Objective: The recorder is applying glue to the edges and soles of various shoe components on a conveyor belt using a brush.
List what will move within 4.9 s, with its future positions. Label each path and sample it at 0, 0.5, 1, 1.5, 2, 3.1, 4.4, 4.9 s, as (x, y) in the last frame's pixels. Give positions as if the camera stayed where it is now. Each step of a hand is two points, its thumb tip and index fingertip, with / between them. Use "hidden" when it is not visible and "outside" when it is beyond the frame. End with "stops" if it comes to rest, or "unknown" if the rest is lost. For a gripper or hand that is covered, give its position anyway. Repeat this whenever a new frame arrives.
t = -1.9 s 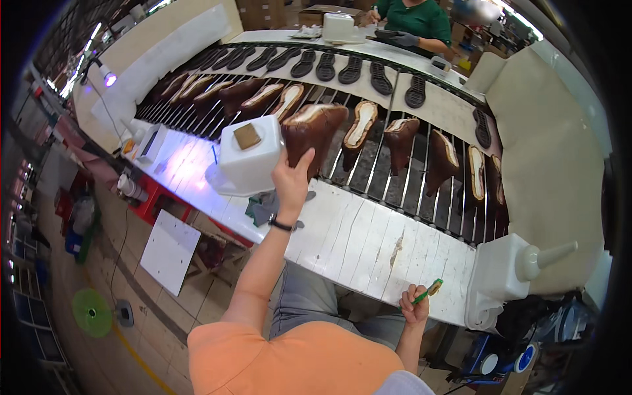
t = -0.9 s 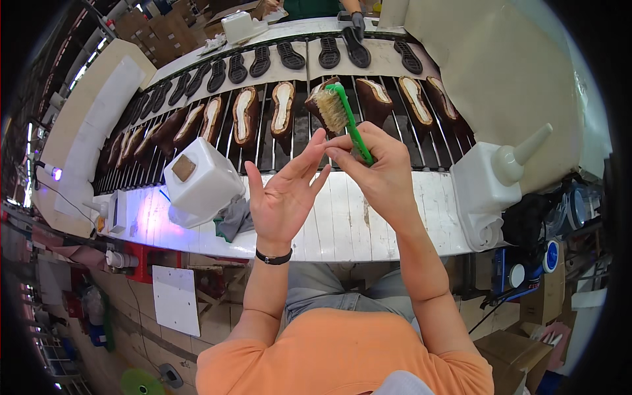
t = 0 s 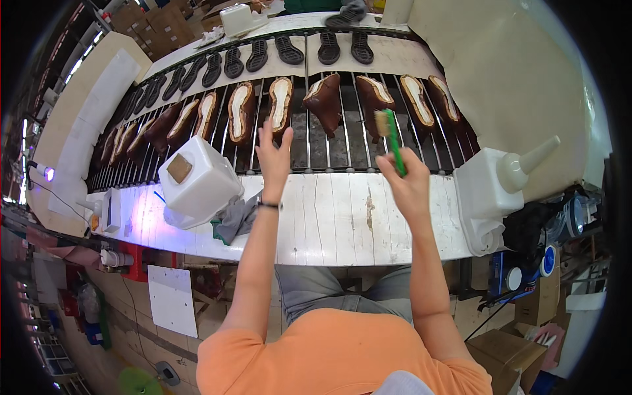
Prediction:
green glue brush: (393, 138) (466, 226) (488, 250) (485, 244) (495, 250) (363, 201) (345, 297) (348, 300)
brown leather boot upper: (280, 106) (272, 109) (324, 189) (311, 202) (301, 227) (340, 247) (337, 250) (336, 252)
left hand: (294, 132)/(270, 121) (279, 117)/(248, 111) (317, 219)/(302, 197) (318, 175)/(304, 172) (320, 233)/(289, 208) (362, 256)/(331, 243) (354, 253)/(326, 239) (349, 253)/(332, 230)
right hand: (381, 163)/(388, 165) (457, 244)/(456, 239) (489, 266)/(493, 265) (489, 259)/(494, 257) (493, 257)/(492, 257) (375, 213)/(378, 212) (366, 284)/(364, 277) (371, 286)/(371, 280)

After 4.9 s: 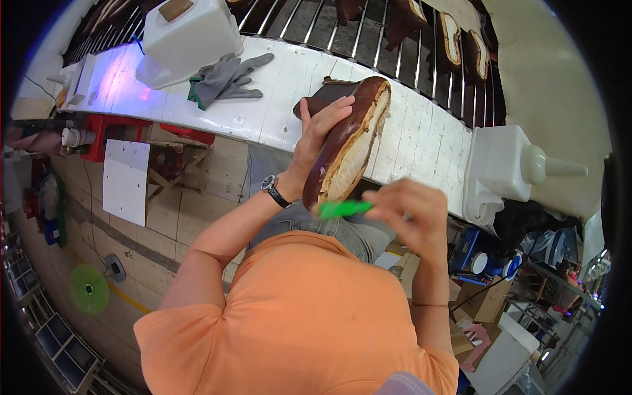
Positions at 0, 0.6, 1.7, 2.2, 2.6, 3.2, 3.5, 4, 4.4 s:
green glue brush: (345, 208) (377, 151) (420, 46) (479, 161) (480, 217) (488, 217) (452, 131) (439, 83) (435, 99)
brown leather boot upper: (346, 143) (349, 150) (378, 82) (333, 55) (305, 89) (304, 101) (367, 139) (393, 143) (387, 147)
left hand: (355, 152)/(349, 114) (357, 163)/(367, 106) (347, 103)/(384, 86) (312, 62)/(325, 48) (307, 72)/(328, 79) (292, 72)/(325, 84) (355, 90)/(370, 99) (398, 137)/(388, 87) (395, 137)/(388, 92)
right hand: (379, 200)/(381, 192) (396, 176)/(397, 166) (450, 60)/(454, 51) (480, 187)/(485, 182) (479, 231)/(479, 236) (488, 224)/(483, 214) (473, 156)/(471, 151) (458, 111)/(457, 111) (459, 122)/(463, 120)

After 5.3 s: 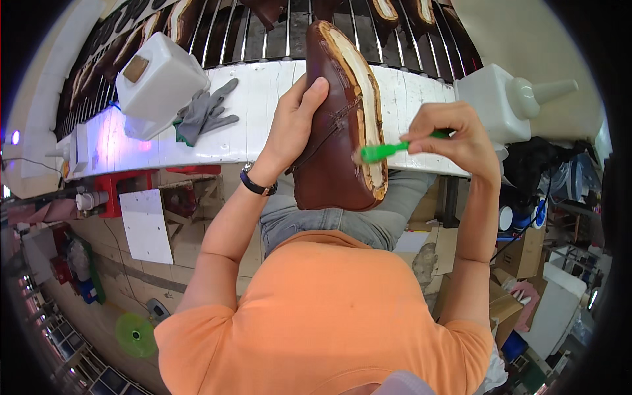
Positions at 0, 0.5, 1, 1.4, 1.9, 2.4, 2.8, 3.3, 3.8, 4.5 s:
green glue brush: (385, 151) (390, 166) (376, 146) (360, 130) (436, 132) (401, 140) (396, 121) (412, 136) (416, 138) (448, 140)
brown leather boot upper: (341, 123) (342, 154) (344, 187) (345, 188) (317, 127) (285, 110) (236, 92) (208, 26) (205, 14) (200, 13)
brown leather boot upper: (267, 11) (267, 11) (267, 11) (267, 11) (267, 11) (267, 11) (267, 11) (267, 11) (267, 11) outside
left hand: (322, 80)/(335, 79) (345, 95)/(364, 115) (360, 158)/(393, 189) (365, 165)/(401, 200) (306, 95)/(326, 98) (292, 156)/(271, 122) (247, 111)/(235, 96) (201, 48)/(199, 42) (207, 32)/(196, 31) (246, 3)/(233, 12)
right hand: (410, 147)/(412, 139) (412, 165)/(413, 149) (398, 144)/(397, 127) (387, 130)/(384, 119) (427, 116)/(426, 128) (399, 139)/(390, 147) (394, 129)/(383, 133) (413, 142)/(401, 142) (415, 143)/(405, 147) (447, 145)/(436, 144)

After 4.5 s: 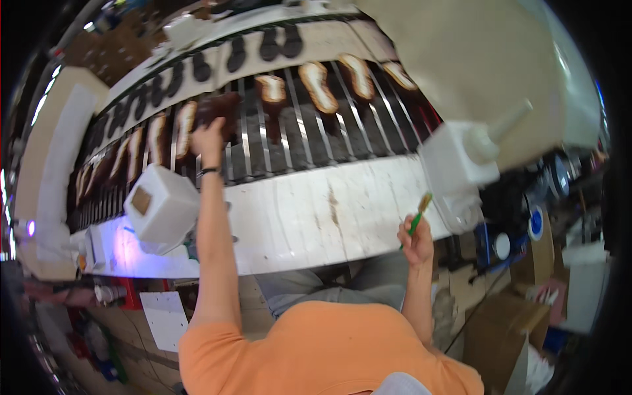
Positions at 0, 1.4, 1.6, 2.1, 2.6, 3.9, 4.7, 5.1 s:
green glue brush: (420, 214) (470, 210) (350, 232) (331, 250) (328, 187) (327, 272) (332, 253) (322, 274)
brown leather boot upper: (217, 115) (283, 259) (299, 262) (301, 264) stops
left hand: (221, 121)/(213, 129) (313, 255)/(267, 234) (329, 263)/(288, 240) (336, 269)/(285, 265) (343, 265)/(289, 263) (323, 260)/(294, 263) (337, 266)/(285, 246) (336, 259)/(289, 246)
right hand: (420, 220)/(411, 221) (472, 219)/(462, 212) (369, 244)/(365, 238) (346, 259)/(346, 253) (345, 200)/(349, 198) (343, 277)/(343, 270) (348, 268)/(349, 264) (341, 282)/(340, 275)

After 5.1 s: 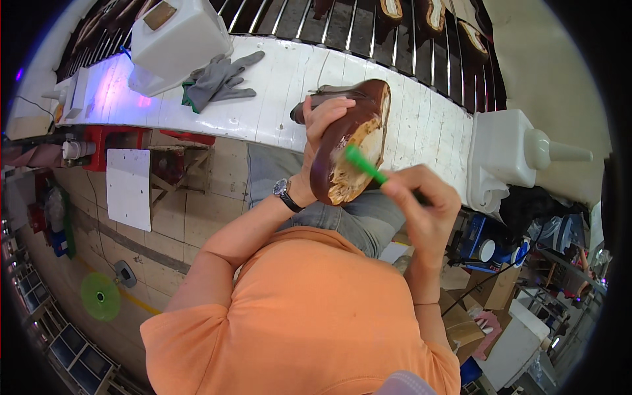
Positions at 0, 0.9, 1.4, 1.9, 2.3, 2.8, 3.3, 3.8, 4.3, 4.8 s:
green glue brush: (366, 166) (408, 78) (415, 38) (487, 201) (484, 201) (492, 207) (397, 149) (408, 93) (419, 69) (425, 51)
brown leather boot upper: (350, 140) (373, 102) (378, 84) (324, 54) (325, 96) (296, 111) (357, 130) (375, 135) (376, 136) (380, 137)
left hand: (375, 159)/(343, 111) (345, 155)/(385, 108) (353, 117)/(395, 81) (307, 44)/(315, 37) (325, 66)/(363, 83) (283, 84)/(325, 99) (332, 77)/(363, 90) (373, 120)/(360, 67) (382, 151)/(363, 71) (377, 146)/(368, 76)
right hand: (386, 185)/(388, 177) (438, 97)/(446, 86) (444, 60)/(451, 56) (480, 214)/(482, 214) (482, 215)/(484, 218) (491, 214)/(485, 204) (421, 160)/(423, 149) (427, 115)/(429, 108) (445, 90)/(444, 85) (447, 77)/(445, 78)

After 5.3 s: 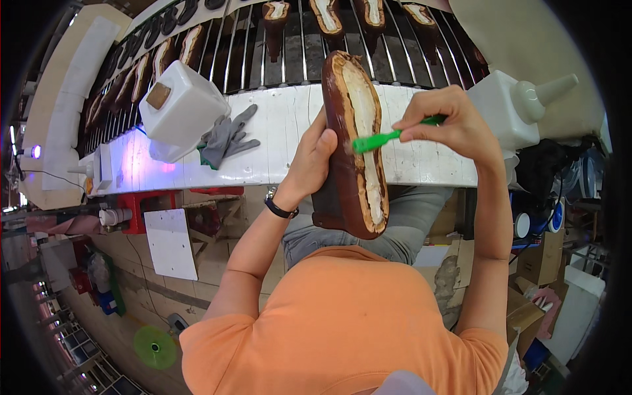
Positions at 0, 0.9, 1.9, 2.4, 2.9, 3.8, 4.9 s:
green glue brush: (378, 140) (373, 126) (382, 169) (368, 163) (397, 91) (343, 103) (432, 159)
brown leather boot upper: (353, 148) (354, 149) (364, 202) (366, 210) (357, 191) (314, 156) (303, 129)
left hand: (327, 130)/(342, 100) (330, 108)/(352, 104) (377, 160)/(408, 190) (384, 192)/(407, 230) (349, 149)/(385, 178) (322, 163)/(298, 157) (250, 125)/(245, 107)
right hand: (405, 140)/(406, 130) (401, 134)/(401, 130) (399, 167)/(395, 155) (386, 158)/(383, 148) (420, 93)/(416, 90) (361, 110)/(363, 110) (431, 166)/(420, 167)

